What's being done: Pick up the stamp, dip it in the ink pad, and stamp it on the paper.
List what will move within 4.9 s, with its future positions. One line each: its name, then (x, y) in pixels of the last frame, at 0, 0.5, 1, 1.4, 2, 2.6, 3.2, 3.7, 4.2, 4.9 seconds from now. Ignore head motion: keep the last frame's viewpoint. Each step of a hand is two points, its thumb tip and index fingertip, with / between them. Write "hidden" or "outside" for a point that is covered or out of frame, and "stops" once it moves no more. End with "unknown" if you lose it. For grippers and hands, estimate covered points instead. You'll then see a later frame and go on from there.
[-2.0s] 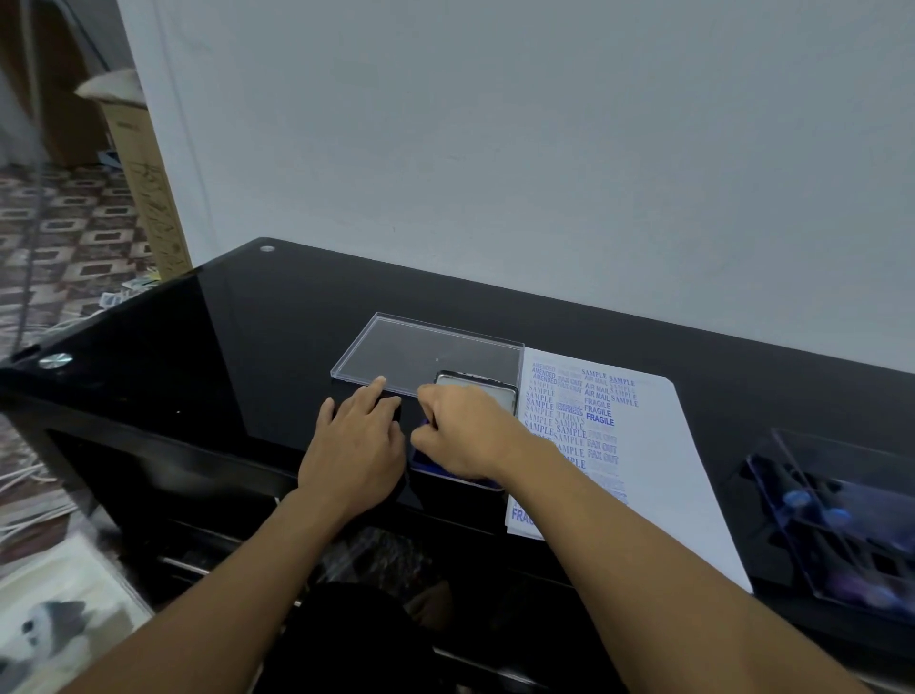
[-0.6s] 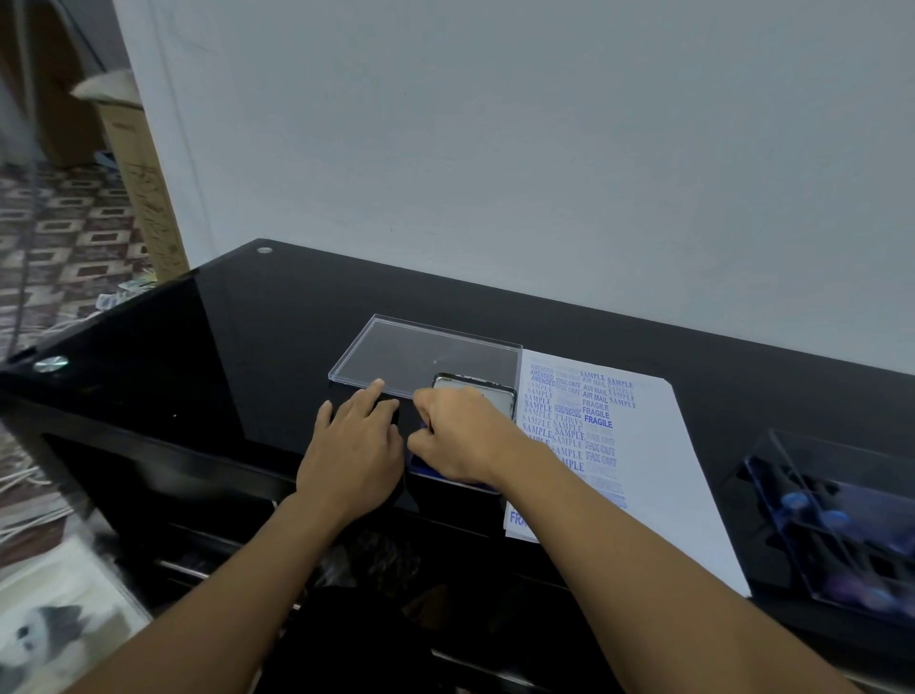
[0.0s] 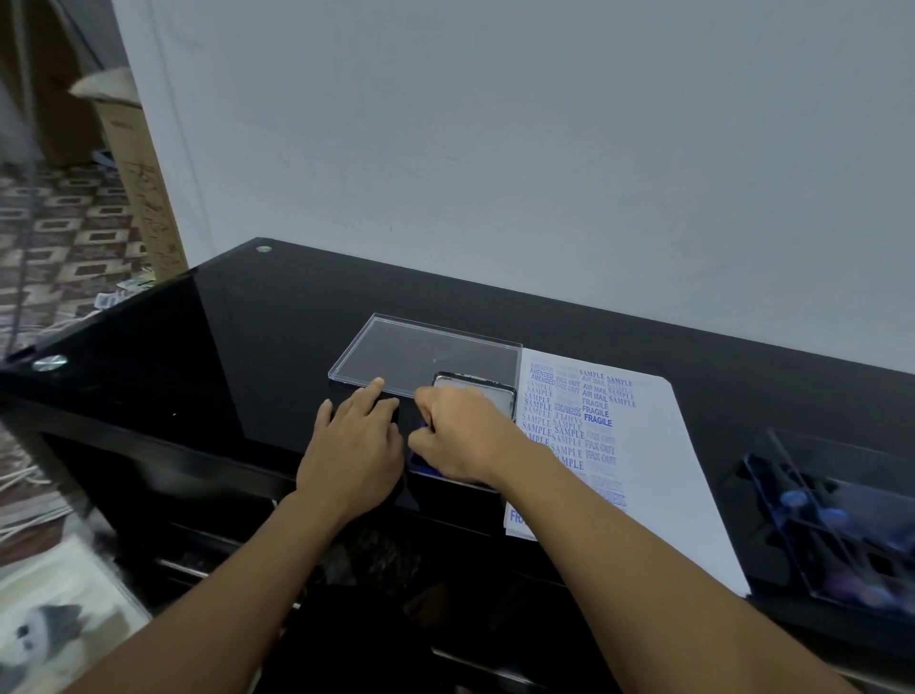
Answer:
purple-handled rubber stamp: hidden hidden (431, 424) (432, 423) (430, 425) (430, 424) (437, 420) (538, 395) (665, 375) (635, 389)
left hand: (390, 422)/(395, 404) (390, 422)/(395, 403) (392, 422)/(395, 401) (391, 422)/(396, 403) (391, 422)/(396, 403) (390, 421)/(395, 398) (387, 404)/(392, 374) (448, 369)/(452, 337) (570, 359)/(572, 336) (574, 383)/(578, 391)
right hand: (421, 429)/(433, 428) (422, 431)/(432, 430) (421, 428)/(433, 429) (421, 427)/(435, 429) (421, 428)/(433, 429) (421, 428)/(431, 429) (424, 422)/(438, 422) (522, 392)/(545, 388) (653, 368)/(666, 373) (627, 374)/(643, 380)

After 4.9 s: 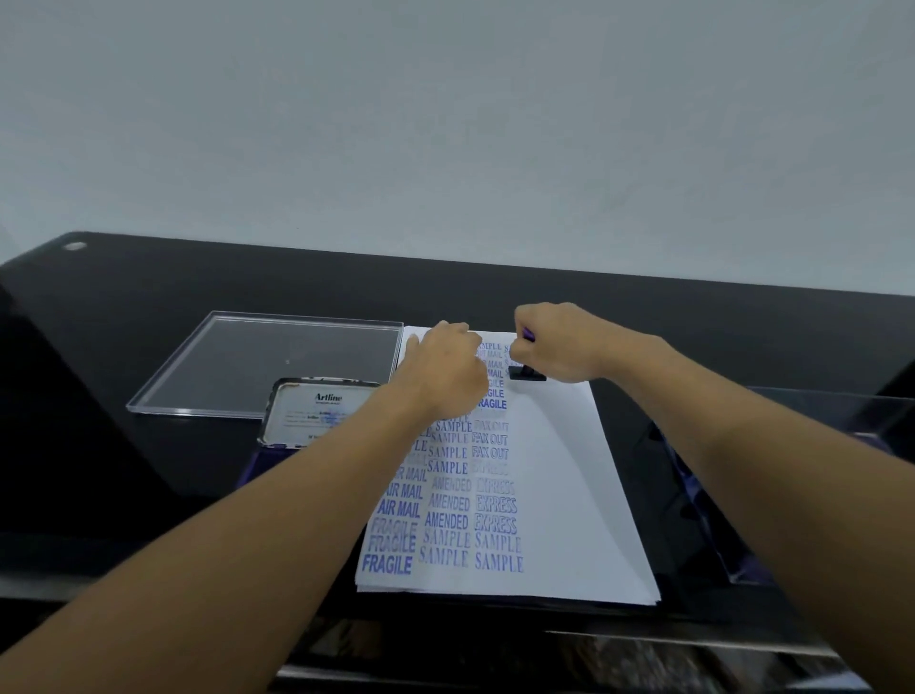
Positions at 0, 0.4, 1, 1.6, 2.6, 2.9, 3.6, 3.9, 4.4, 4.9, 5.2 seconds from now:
purple-handled rubber stamp: (526, 361) (524, 364) (514, 373) stops
left hand: (461, 363)/(463, 372) (470, 363)/(472, 364) (477, 364)/(478, 346) stops

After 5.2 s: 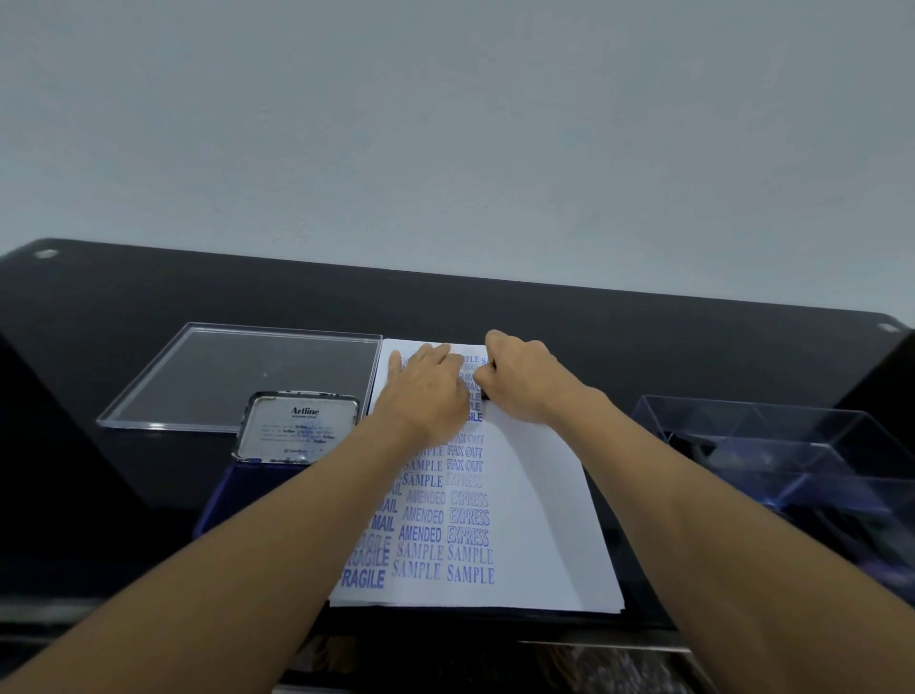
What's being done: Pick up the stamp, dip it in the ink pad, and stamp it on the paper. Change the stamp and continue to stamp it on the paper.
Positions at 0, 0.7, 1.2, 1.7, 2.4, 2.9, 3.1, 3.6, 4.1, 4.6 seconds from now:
purple-handled rubber stamp: (486, 391) (577, 317) (791, 349) (806, 441) hidden hidden hidden hidden hidden hidden
blue-handled rubber stamp: hidden (707, 474) (707, 474) (707, 474) (707, 474) (707, 474) (707, 474) (709, 447) (711, 418) (648, 365)
left hand: (459, 376)/(459, 354) (465, 319)/(470, 292) (667, 332)/(656, 303) (727, 430)/(709, 403) (723, 437)/(707, 392) (706, 417)/(692, 380) (666, 413)/(662, 379) (676, 425)/(657, 386) (652, 411)/(626, 362) (527, 385)/(511, 340)
right hand: (485, 365)/(497, 368) (572, 294)/(583, 304) (770, 332)/(773, 346) (824, 422)/(795, 432) (795, 445)/(762, 434) (812, 428)/(776, 431) (755, 423)/(729, 434) (699, 440)/(682, 455) (715, 428)/(720, 432) (660, 351)/(670, 368)

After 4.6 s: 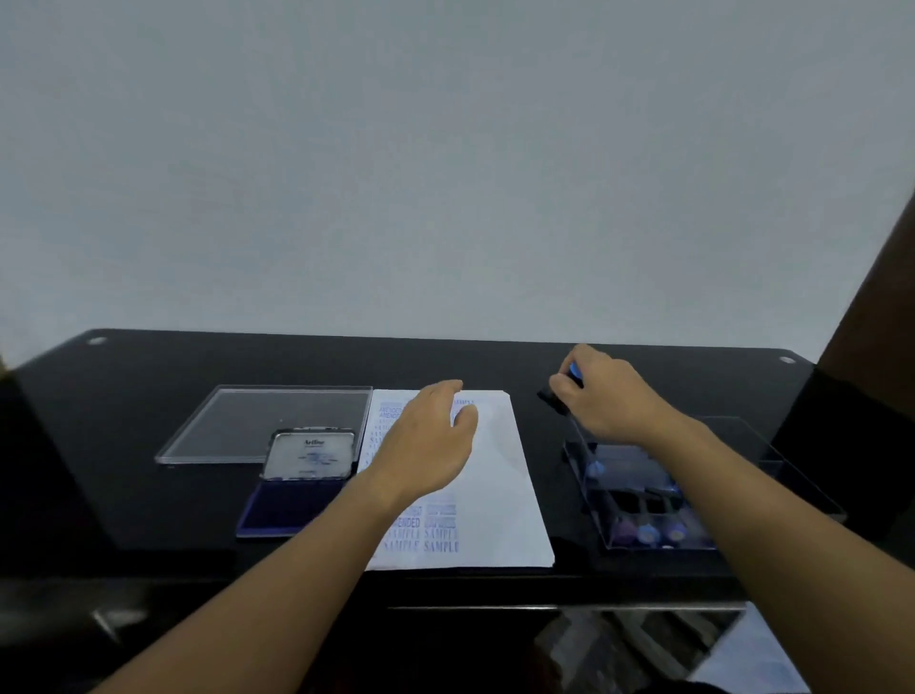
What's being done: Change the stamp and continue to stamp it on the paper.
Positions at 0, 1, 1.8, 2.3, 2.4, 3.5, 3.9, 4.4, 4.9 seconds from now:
blue-handled rubber stamp: (563, 389) (332, 434) (290, 469) hidden hidden hidden hidden hidden hidden
left hand: (468, 401)/(460, 375) (230, 449)/(228, 426) (224, 482)/(220, 445) stops
right hand: (557, 373)/(566, 385) (313, 421)/(331, 430) (261, 472)/(275, 473) stops

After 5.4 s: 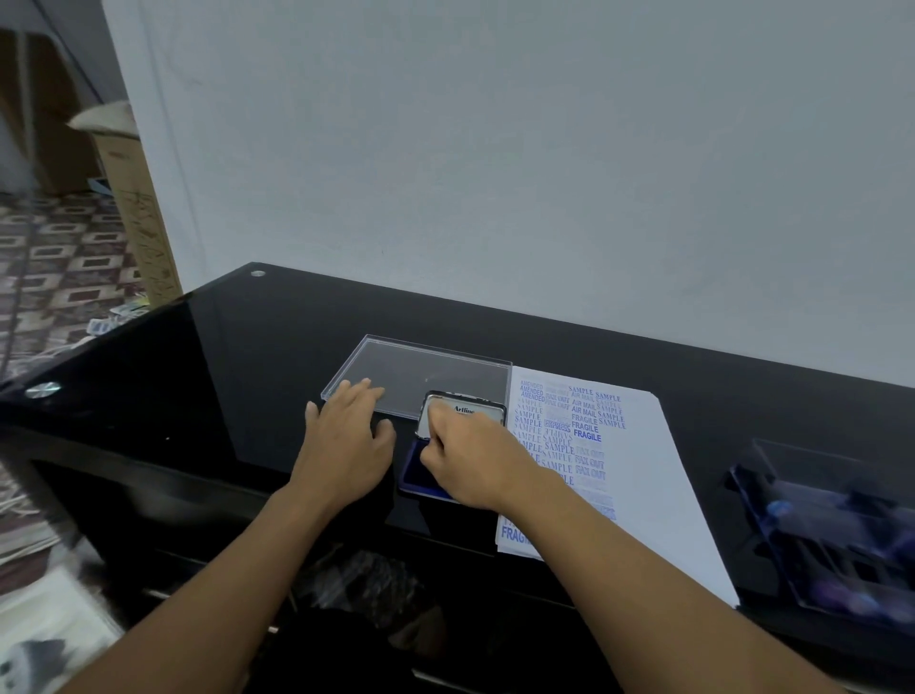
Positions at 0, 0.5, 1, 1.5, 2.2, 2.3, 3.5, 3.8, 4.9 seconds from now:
blue-handled rubber stamp: hidden (502, 385) (598, 371) (630, 408) (619, 414) (619, 414) (612, 416) stops
left hand: (383, 419)/(380, 383) (438, 359)/(437, 327) (527, 358)/(527, 331) (581, 396)/(580, 394) (579, 408)/(575, 409) (577, 410)/(575, 413) (579, 414)/(573, 406) stops
right hand: (432, 439)/(444, 437) (494, 372)/(507, 366) (591, 361)/(592, 366) (624, 396)/(633, 401) (609, 404)/(620, 406) (608, 404)/(619, 405) (613, 413)/(623, 413) stops

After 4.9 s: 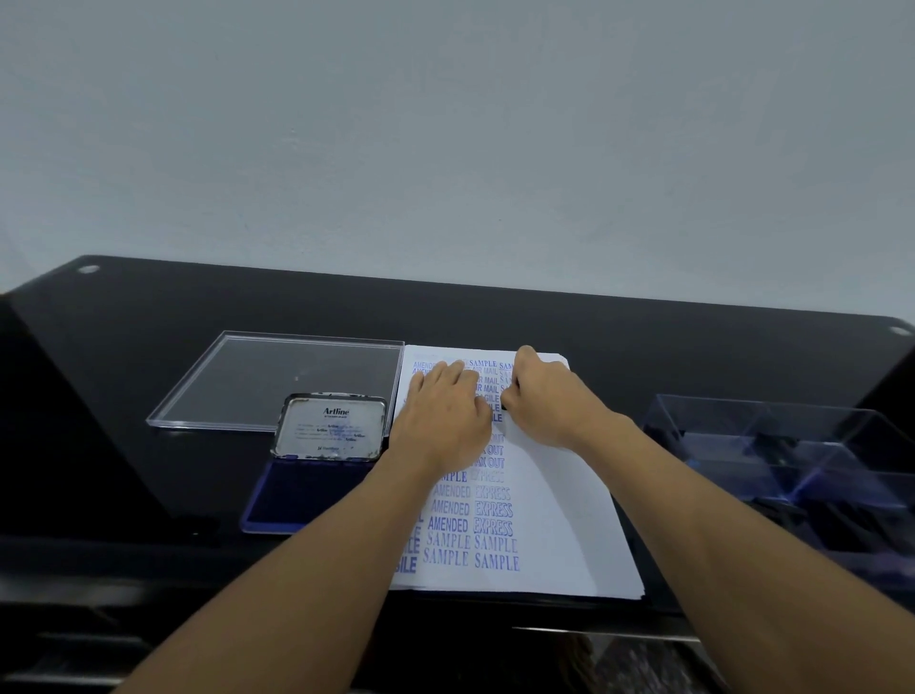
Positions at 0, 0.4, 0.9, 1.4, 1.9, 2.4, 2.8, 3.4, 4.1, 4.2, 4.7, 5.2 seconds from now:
blue-handled rubber stamp: (509, 395) (509, 392) (508, 392) (536, 323) (533, 323) (437, 378) (360, 416) (347, 437) hidden hidden hidden hidden
left hand: (480, 394)/(476, 377) (481, 393)/(475, 374) (478, 395)/(473, 387) (457, 333)/(454, 303) (427, 323)/(425, 289) (321, 352)/(322, 316) (251, 406)/(253, 368) (227, 458)/(234, 417) (232, 463)/(227, 410) stops
right hand: (509, 387)/(520, 386) (509, 384)/(520, 383) (506, 384)/(517, 381) (528, 322)/(533, 327) (523, 321)/(528, 327) (427, 368)/(440, 368) (353, 403)/(363, 409) (329, 442)/(349, 444) (327, 448)/(334, 460) (324, 449)/(332, 459) (325, 457)/(330, 460) (325, 462)/(331, 461)

